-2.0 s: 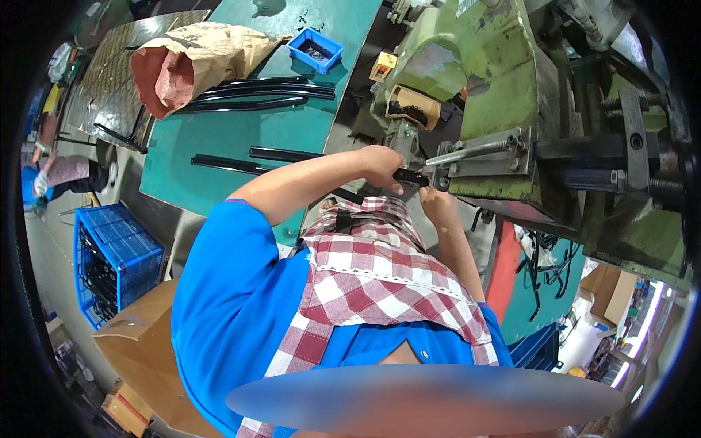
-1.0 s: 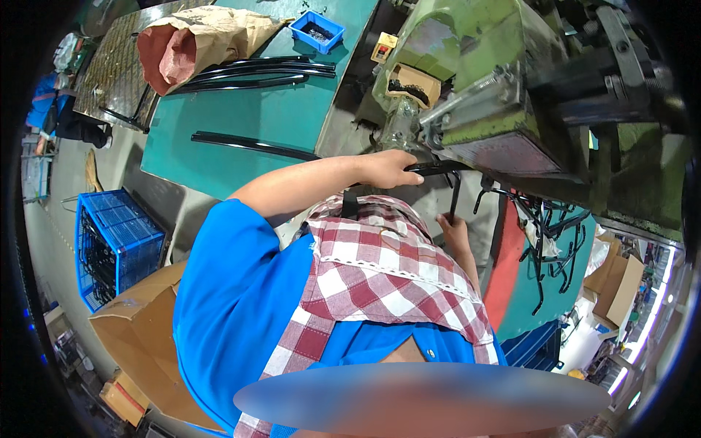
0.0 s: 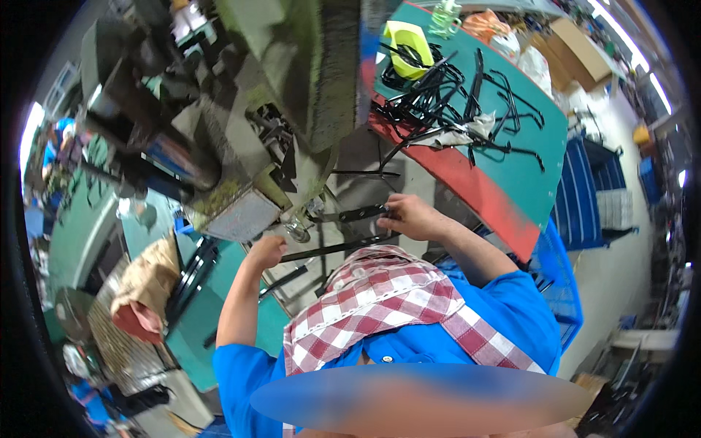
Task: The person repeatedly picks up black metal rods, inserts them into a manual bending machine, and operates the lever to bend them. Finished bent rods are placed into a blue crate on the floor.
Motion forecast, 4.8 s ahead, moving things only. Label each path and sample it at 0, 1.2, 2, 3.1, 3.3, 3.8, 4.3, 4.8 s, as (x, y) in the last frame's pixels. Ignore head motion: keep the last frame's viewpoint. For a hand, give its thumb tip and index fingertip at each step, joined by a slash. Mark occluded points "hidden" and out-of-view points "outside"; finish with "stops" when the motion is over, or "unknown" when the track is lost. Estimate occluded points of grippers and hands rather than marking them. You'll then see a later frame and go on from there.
curved black metal bar with linkage rod: (326, 250) (340, 246) (320, 255) (278, 263) (276, 263) (284, 264) (277, 264) (270, 259)
curved black metal bar with holes: (266, 291) (266, 291) (266, 291) (266, 291) (266, 291) (266, 291) (256, 303) (284, 289)
left hand: (284, 246)/(280, 243) (254, 212)/(252, 204) (278, 236)/(275, 227) (302, 224)/(300, 228) (300, 224)/(298, 230) (297, 238)/(283, 231) (262, 305)/(254, 298) (291, 288)/(286, 281)
right hand: (381, 225)/(385, 218) (359, 247)/(358, 239) (345, 245)/(342, 238) (329, 221)/(327, 211) (329, 219)/(328, 208) (322, 224)/(320, 216) (327, 223)/(323, 212) (334, 241)/(322, 229)

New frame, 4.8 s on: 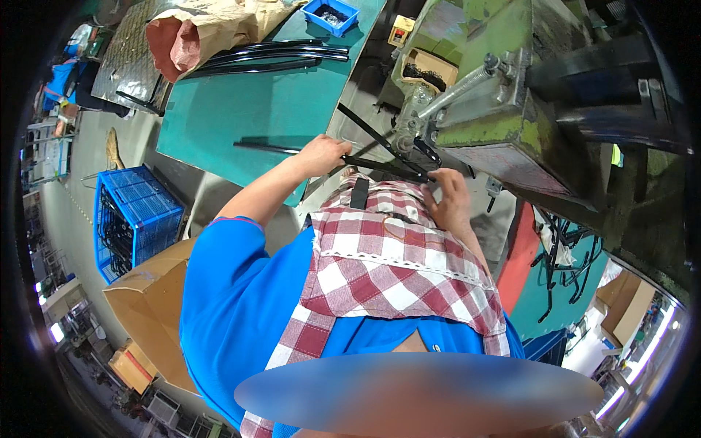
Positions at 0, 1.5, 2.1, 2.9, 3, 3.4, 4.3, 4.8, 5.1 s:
curved black metal bar with holes: (334, 158) (415, 129) (416, 136) (406, 133) (401, 136) (400, 132) (393, 137) (422, 151) (419, 155)
left hand: (340, 163)/(344, 154) (405, 136)/(413, 122) (412, 134)/(416, 124) (407, 129)/(403, 123) (407, 132)/(401, 127) (394, 136)/(408, 123) (342, 133)/(354, 109) (359, 134)/(372, 107) (380, 136)/(397, 117)
right hand: (428, 188)/(435, 171) (473, 199)/(490, 186) (483, 189)/(492, 178) (476, 190)/(476, 168) (475, 190)/(474, 169) (461, 187)/(468, 162) (476, 190)/(488, 174) (490, 185)/(505, 168) (474, 176)/(485, 162)

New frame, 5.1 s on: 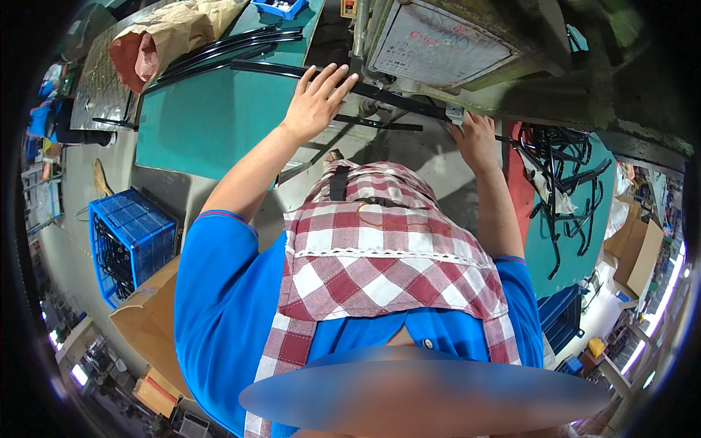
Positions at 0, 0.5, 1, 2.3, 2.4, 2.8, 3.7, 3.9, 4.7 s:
curved black metal bar with holes: (356, 87) (340, 84) (326, 83) (268, 184) (267, 188) (285, 192) (314, 185) (334, 153) (368, 100)
left hand: (342, 102)/(354, 78) (342, 83)/(334, 75) (324, 81)/(314, 70) (237, 180)/(231, 185) (242, 182)/(235, 187) (277, 192)/(274, 186) (318, 185)/(318, 174) (329, 160)/(317, 131) (377, 104)/(370, 98)
right hand: (449, 127)/(458, 112) (432, 107)/(435, 105) (427, 115)/(430, 95) (456, 216)/(466, 165) (458, 216)/(468, 167) (446, 221)/(450, 172) (426, 199)/(430, 166) (457, 188)/(466, 162) (458, 138)/(468, 123)

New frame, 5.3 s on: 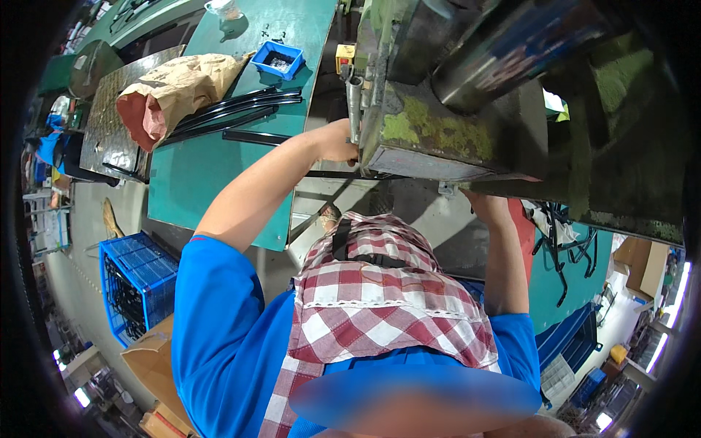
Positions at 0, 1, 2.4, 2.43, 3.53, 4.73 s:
curved black metal bar with holes: (348, 151) (335, 156) (362, 160) (362, 160) (350, 196) (339, 159)
left hand: (365, 150)/(374, 145) (350, 156)/(339, 155) (389, 96)/(388, 98) (391, 96)/(389, 99) (386, 163)/(394, 147) (389, 163)/(388, 162)
right hand: (463, 183)/(468, 168) (384, 174)/(387, 159) (428, 186)/(426, 174) (431, 184)/(429, 173) (424, 205)/(427, 188) (400, 170)/(405, 153)

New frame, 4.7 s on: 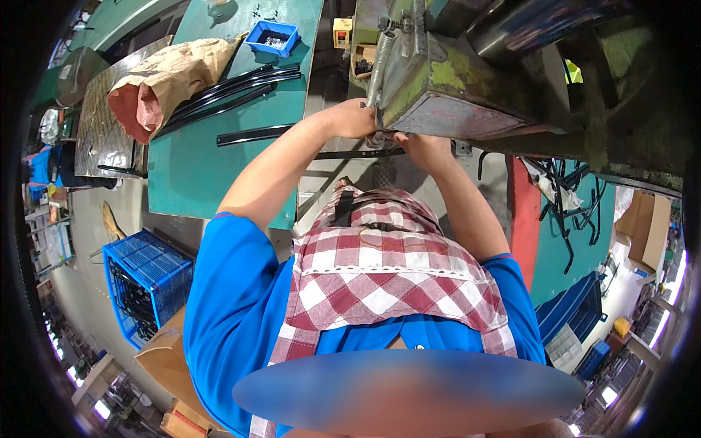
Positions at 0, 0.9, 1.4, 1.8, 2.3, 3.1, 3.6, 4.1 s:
curved black metal bar with linkage rod: (350, 154) (331, 150) (331, 148) (342, 147) hidden hidden (461, 323) (442, 373)
curved black metal bar with holes: (334, 128) (331, 137) (337, 136) (354, 135) (369, 136) (420, 220) (447, 342) (470, 412)
left hand: (385, 128)/(383, 128) (371, 137)/(361, 131) (381, 135)/(367, 142) (390, 140)/(379, 145) (382, 153)/(365, 151) (409, 234)/(405, 218) (439, 273)/(457, 276) (442, 258)/(455, 260)
right hand: (396, 135)/(400, 118) (383, 136)/(393, 117) (406, 140)/(412, 123) (417, 142)/(421, 130) (421, 147)/(426, 138) (428, 237)/(433, 230) (437, 377)/(446, 378) (450, 418)/(447, 426)

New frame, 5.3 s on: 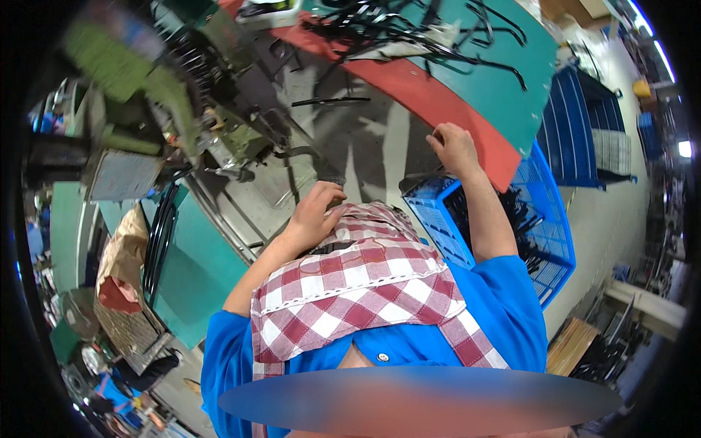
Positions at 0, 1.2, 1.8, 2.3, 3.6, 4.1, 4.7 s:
bent black rod with bracket: hidden outside (400, 99) (334, 185) (317, 184) (304, 193) (314, 184)
left hand: (340, 210)/(341, 197) (248, 136)/(249, 132) (255, 108)/(257, 110) (247, 114)/(249, 115) (232, 122)/(234, 123) (236, 133)/(238, 131) (250, 112)/(252, 113)
right hand: (430, 139)/(438, 139) outside (401, 115)/(398, 106) (352, 185)/(353, 176) (335, 196)/(338, 185) (321, 204)/(322, 192) (332, 191)/(335, 179)

